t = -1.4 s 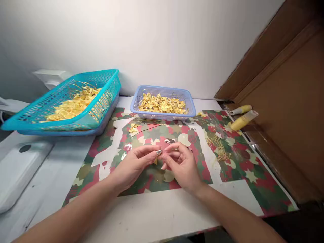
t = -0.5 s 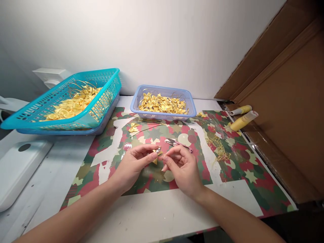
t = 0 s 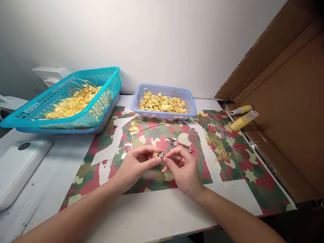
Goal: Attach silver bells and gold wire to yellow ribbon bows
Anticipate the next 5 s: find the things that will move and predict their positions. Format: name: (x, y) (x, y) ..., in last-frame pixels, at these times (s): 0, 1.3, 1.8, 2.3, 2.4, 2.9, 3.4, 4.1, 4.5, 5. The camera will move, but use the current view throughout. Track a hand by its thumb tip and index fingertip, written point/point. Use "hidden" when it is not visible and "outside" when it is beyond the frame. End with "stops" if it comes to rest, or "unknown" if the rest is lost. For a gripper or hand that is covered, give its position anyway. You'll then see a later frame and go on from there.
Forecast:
yellow ribbon bow: (156, 156) hidden (161, 154) (164, 161) (164, 160) stops
small silver bell: (161, 155) hidden (167, 161) (171, 167) (171, 167) (162, 163) stops
long gold wire: (164, 156) hidden (222, 150) (181, 162) (175, 162) (164, 160) stops
left hand: (161, 159)/(161, 153) (169, 170)/(173, 164) (165, 164)/(171, 159) (165, 166)/(161, 165) (163, 163)/(160, 166) (161, 159)/(160, 156) (161, 160)/(160, 156) (158, 160)/(158, 160) (156, 159)/(156, 162) (155, 160)/(158, 163)
right hand: (163, 157)/(167, 159) (163, 163)/(161, 164) (285, 131)/(278, 134) (197, 147)/(191, 146) (181, 153)/(180, 160) (169, 164)/(177, 174) stops

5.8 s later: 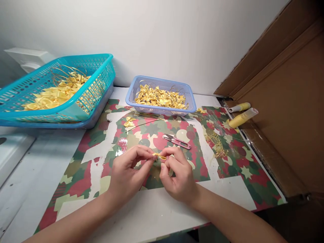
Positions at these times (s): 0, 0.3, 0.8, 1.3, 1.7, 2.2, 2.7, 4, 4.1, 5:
yellow ribbon bow: (159, 157) (159, 156) (159, 156) (160, 156) (160, 156) (160, 157) (156, 158) (151, 143) (150, 140) (151, 157)
small silver bell: (159, 160) (158, 160) (158, 160) (158, 160) (158, 160) (158, 162) (157, 163) (146, 143) (146, 141) hidden
long gold wire: (161, 158) (161, 157) (161, 157) (162, 156) (162, 156) hidden hidden (178, 125) (177, 127) (175, 131)
left hand: (153, 158)/(152, 161) (152, 159)/(152, 161) (152, 158)/(152, 161) (152, 160)/(153, 163) (152, 160)/(153, 165) (152, 161)/(153, 167) (151, 160)/(152, 166) (151, 146)/(146, 145) (148, 143)/(147, 139) (154, 165)/(156, 155)
right hand: (165, 167)/(166, 176) (164, 165)/(166, 176) (164, 166)/(168, 176) (164, 166)/(169, 175) (165, 165)/(168, 175) (164, 162)/(167, 172) (161, 162)/(160, 163) (206, 75)/(209, 80) (202, 83)/(207, 84) (200, 90)/(203, 88)

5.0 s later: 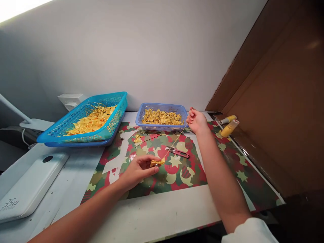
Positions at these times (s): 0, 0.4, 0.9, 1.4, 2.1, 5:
yellow ribbon bow: (157, 163) (161, 171) (169, 183) (165, 182) (160, 180) (160, 180)
long gold wire: (175, 142) (177, 144) (171, 146) (166, 144) (159, 143) (160, 151)
left hand: (160, 168)/(161, 162) (159, 174)/(166, 175) (166, 207)/(173, 186) (162, 197)/(169, 186) (159, 182)/(165, 168) (145, 147)/(142, 152)
right hand: (191, 110)/(192, 108) (196, 106)/(197, 105) (173, 112)/(173, 112) (167, 108)/(166, 108) (155, 112)/(156, 112) (169, 150)/(169, 140)

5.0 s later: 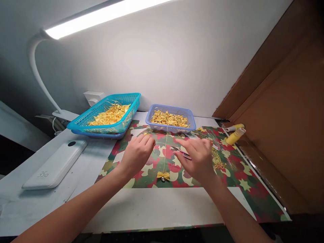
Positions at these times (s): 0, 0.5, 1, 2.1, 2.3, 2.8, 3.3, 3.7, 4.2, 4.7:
left hand: (153, 143)/(150, 148) (157, 149)/(157, 152) (152, 156)/(154, 160) (164, 154)/(159, 157) (164, 154)/(159, 157) (166, 156)/(161, 158) (164, 153)/(160, 156) (165, 155)/(161, 157) (164, 157)/(157, 156) (165, 159)/(164, 159)
right hand: (175, 149)/(175, 140) (174, 153)/(173, 156) (175, 151)/(172, 155) (168, 154)/(168, 151) (167, 155)/(168, 155) (167, 154)/(171, 156) (166, 155)/(171, 157) (167, 155)/(171, 157) (166, 161)/(165, 161) (168, 159)/(166, 162)

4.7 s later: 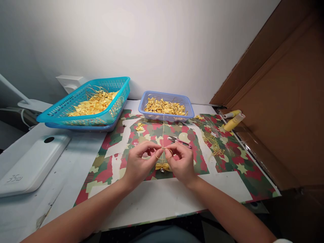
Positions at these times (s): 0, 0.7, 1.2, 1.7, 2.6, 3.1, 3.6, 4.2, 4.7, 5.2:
yellow ribbon bow: (163, 167) (163, 167) (163, 167) (163, 167) (163, 167) (166, 165) (165, 154) (167, 155) (166, 157) (163, 160)
small silver bell: (163, 170) (163, 170) (163, 170) (163, 170) (163, 170) (164, 164) (166, 159) hidden hidden hidden
left hand: (163, 150)/(162, 150) (161, 149)/(160, 151) (162, 149)/(161, 153) (163, 152)/(162, 153) (161, 162)/(156, 164) (166, 163)/(155, 172) (167, 154)/(160, 166) (167, 159)/(160, 169) (167, 161)/(156, 168) (165, 163)/(156, 171)
right hand: (166, 150)/(164, 153) (167, 149)/(165, 153) (167, 151)/(164, 152) (167, 151)/(164, 154) (168, 150)/(168, 154) (172, 167)/(172, 170) (172, 156)/(169, 159) (172, 159)/(169, 162) (170, 159)/(168, 162) (169, 156)/(165, 155)

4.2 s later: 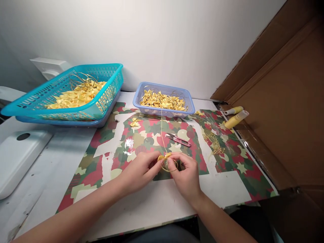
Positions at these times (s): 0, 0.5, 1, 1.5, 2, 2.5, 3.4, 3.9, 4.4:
yellow ribbon bow: (165, 157) (164, 158) (160, 161) (158, 159) (154, 151) (156, 155) (154, 144) (157, 152) (157, 148)
long gold wire: (162, 138) (162, 138) (162, 138) (159, 133) (180, 158) (209, 157) (178, 161) (161, 156) (157, 162)
left hand: (165, 160)/(157, 171) (165, 162)/(152, 170) (162, 164)/(152, 172) (159, 162)/(151, 170) (155, 149)/(146, 158) (157, 151)/(149, 159) (153, 143)/(153, 151) (159, 151)/(159, 160) (159, 150)/(159, 156)
right hand: (170, 160)/(167, 163) (167, 160)/(165, 164) (166, 157)/(162, 155) (161, 154)/(161, 160) (217, 156)/(209, 162) (318, 153)/(305, 159) (195, 171)/(195, 173) (166, 150)/(162, 153) (165, 145)/(163, 149)

